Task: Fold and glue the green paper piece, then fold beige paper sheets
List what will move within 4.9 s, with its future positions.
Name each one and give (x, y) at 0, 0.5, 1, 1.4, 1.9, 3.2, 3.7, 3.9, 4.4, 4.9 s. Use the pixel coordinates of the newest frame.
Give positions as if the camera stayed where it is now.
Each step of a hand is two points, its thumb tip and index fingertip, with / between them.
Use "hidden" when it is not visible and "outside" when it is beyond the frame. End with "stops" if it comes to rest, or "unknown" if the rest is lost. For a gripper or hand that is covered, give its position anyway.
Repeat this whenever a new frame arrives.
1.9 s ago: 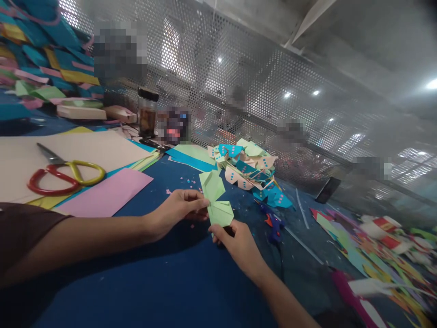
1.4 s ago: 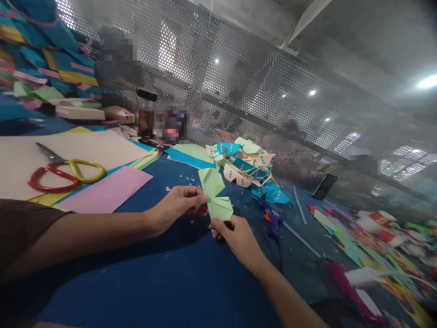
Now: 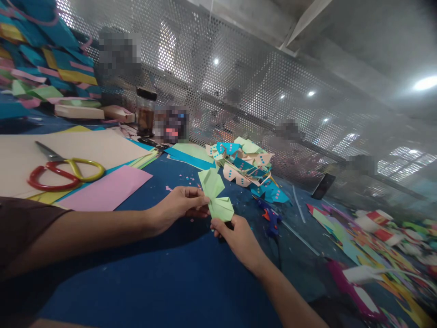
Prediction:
left hand: (215, 201)/(207, 205) (215, 201)/(206, 204) (215, 201)/(206, 204) (215, 200)/(206, 204) (215, 200)/(207, 206) (217, 213)/(207, 213) stops
right hand: (212, 219)/(212, 231) (212, 218)/(211, 230) (212, 220)/(210, 230) (211, 220)/(210, 232) (212, 219)/(212, 233) (215, 215)/(211, 229) (216, 214)/(209, 227) (217, 214)/(212, 226) (219, 220)/(214, 228) (222, 222)/(214, 231)

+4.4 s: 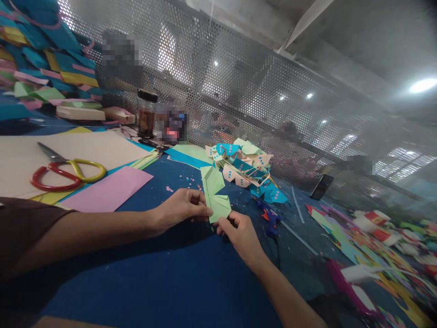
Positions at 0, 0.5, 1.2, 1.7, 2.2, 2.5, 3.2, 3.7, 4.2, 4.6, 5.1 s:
right hand: (220, 220)/(215, 228) (222, 222)/(214, 231) (217, 219)/(212, 227) (211, 222)/(213, 233) stops

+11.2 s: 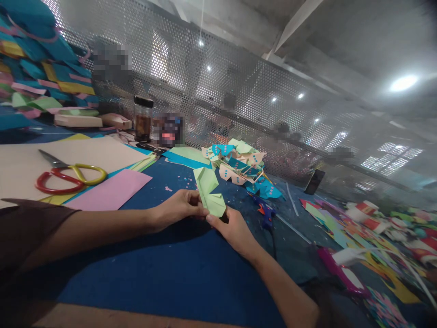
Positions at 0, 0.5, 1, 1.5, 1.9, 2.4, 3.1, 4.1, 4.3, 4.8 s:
right hand: (207, 217)/(203, 206) (207, 217)/(203, 209) (209, 217)/(207, 218) (210, 218)/(208, 219) (211, 217)/(211, 219) (212, 216)/(213, 219) (214, 214)/(216, 218) (210, 218)/(208, 213) (209, 220)/(208, 216) (210, 220)/(210, 222)

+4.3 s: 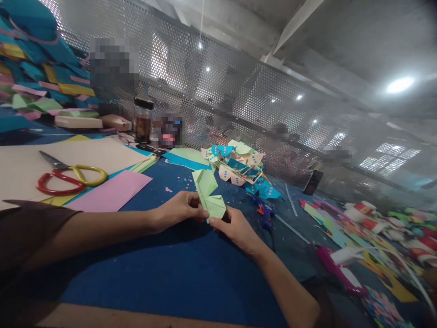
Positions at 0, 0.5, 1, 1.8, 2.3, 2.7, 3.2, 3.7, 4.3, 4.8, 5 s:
green folded paper piece: (208, 195) (208, 195) (208, 195) (219, 235) (211, 251) (203, 260) (196, 265) (190, 260) (191, 255) (209, 230) (211, 227)
left hand: (211, 218)/(207, 212) (211, 220)/(209, 213) (212, 219)/(208, 213) (218, 258)/(219, 247) (219, 213)/(207, 223) (215, 219)/(204, 228) (211, 224)/(203, 231) (210, 221)/(202, 229) (209, 216)/(203, 225) (213, 194)/(208, 206) (213, 192)/(208, 205)
right hand: (210, 220)/(208, 216) (210, 221)/(211, 222) (215, 213)/(215, 217) (229, 198)/(227, 205) (215, 208)/(216, 215) (214, 217)/(214, 220) (214, 223)/(215, 224) (215, 223)/(216, 225) (218, 222)/(218, 224) (221, 204)/(214, 212) (211, 216)/(208, 223)

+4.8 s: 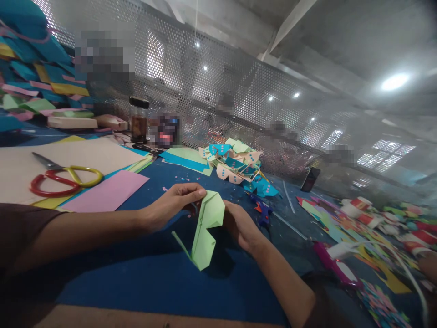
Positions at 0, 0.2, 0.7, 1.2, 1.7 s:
green folded paper piece: (206, 229) (208, 226) (205, 223) (203, 222) (210, 212)
left hand: (210, 193)/(204, 205) (209, 191)/(204, 204) (208, 188)/(204, 200) (205, 184)/(205, 198) (204, 184)/(205, 197)
right hand: (218, 203)/(211, 211) (208, 215)/(205, 222) (206, 226)/(195, 221) (208, 221)/(205, 222) (218, 204)/(215, 205)

